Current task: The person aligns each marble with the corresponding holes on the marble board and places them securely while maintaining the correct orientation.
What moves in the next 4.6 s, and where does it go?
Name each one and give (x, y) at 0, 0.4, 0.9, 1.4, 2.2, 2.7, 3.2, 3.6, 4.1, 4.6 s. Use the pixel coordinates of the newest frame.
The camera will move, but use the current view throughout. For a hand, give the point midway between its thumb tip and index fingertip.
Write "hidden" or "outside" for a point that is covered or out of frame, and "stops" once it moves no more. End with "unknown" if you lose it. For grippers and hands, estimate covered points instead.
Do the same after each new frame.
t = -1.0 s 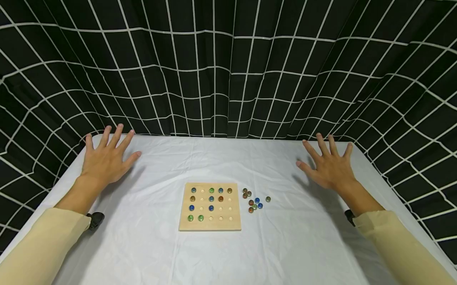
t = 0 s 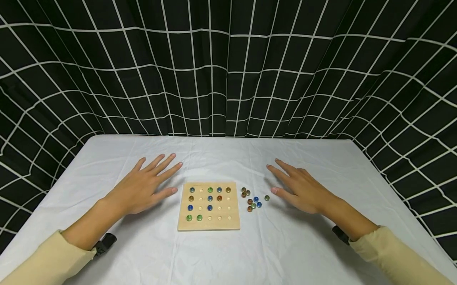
yellow glass marble: (267, 198) (267, 198) (267, 198) (267, 198) (260, 199) (244, 205) (231, 214) (229, 217) stops
left hand: (183, 175) (188, 192) unknown
right hand: (274, 178) (269, 190) (268, 195) (269, 198) (262, 198) (246, 204) (233, 216) (230, 217) (250, 194) (258, 195)

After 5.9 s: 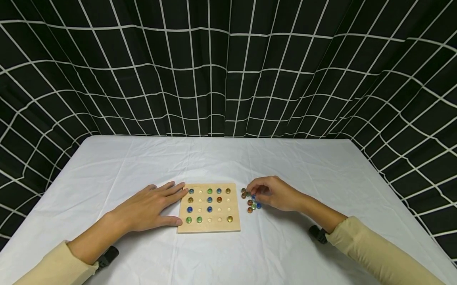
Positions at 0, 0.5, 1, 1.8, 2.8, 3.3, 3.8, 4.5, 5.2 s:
blue glass marble: (253, 198) (242, 197) (231, 205) (229, 209) stops
blue glass marble: (258, 206) (258, 206) hidden hidden (259, 205) (256, 201) (241, 196) (230, 198) (229, 199)
right hand: (255, 196) (244, 196) (232, 205) (239, 199) (261, 205) (259, 201) (243, 196) (232, 199) (236, 194)

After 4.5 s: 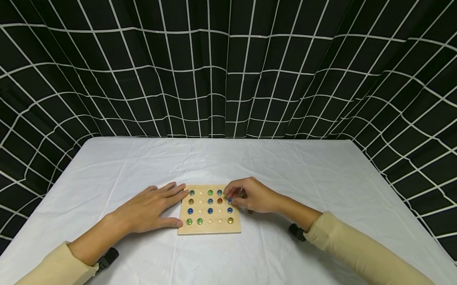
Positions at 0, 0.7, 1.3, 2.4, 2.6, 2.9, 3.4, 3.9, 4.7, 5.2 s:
amber glass marble: (248, 195) (248, 195) (248, 195) (247, 193) (245, 192) (237, 200) (223, 216) (220, 220) stops
right hand: (232, 201) (236, 195) (250, 191) (250, 192) (247, 191) (239, 199) (225, 216) (222, 221) (242, 190) (246, 191)

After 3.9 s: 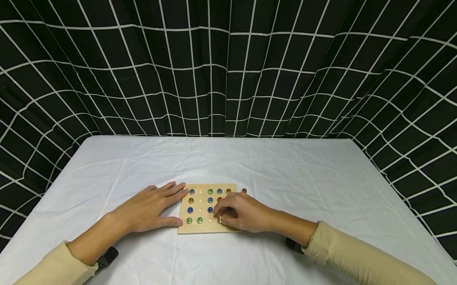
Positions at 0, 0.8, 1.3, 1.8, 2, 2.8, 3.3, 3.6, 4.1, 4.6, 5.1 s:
reddish-brown glass marble: (244, 191) (244, 191) (244, 191) (244, 190) (242, 188) (224, 202) (220, 208) stops
right hand: (222, 220) (242, 189) (246, 190) (245, 191) (244, 189) (226, 204) (221, 209) (223, 205) (242, 188) (247, 194) (246, 194)

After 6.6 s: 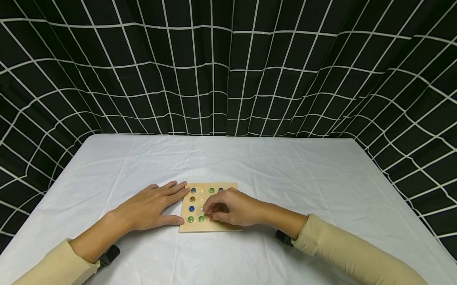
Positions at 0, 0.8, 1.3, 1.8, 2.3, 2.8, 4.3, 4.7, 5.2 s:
red glass marble: (252, 202) (252, 202) (252, 202) (252, 202) (252, 202) (250, 202) (211, 201) (203, 204) (201, 208)
right hand: (213, 217) (222, 204) (246, 193) (253, 197) (254, 199) (252, 201) (212, 202) (204, 205) (202, 206)

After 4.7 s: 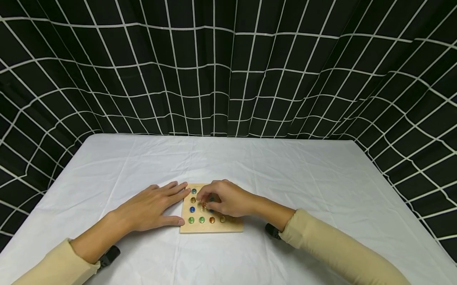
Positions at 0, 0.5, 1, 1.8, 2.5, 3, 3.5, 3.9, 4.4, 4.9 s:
green glass marble: hidden hidden hidden (255, 207) (255, 206) (242, 200) (228, 194) (215, 196) (204, 197) (202, 199)
right hand: (205, 205) (203, 207) (226, 193) (257, 205) (256, 206) (245, 198) (230, 194) (218, 195) (207, 197) (204, 198)

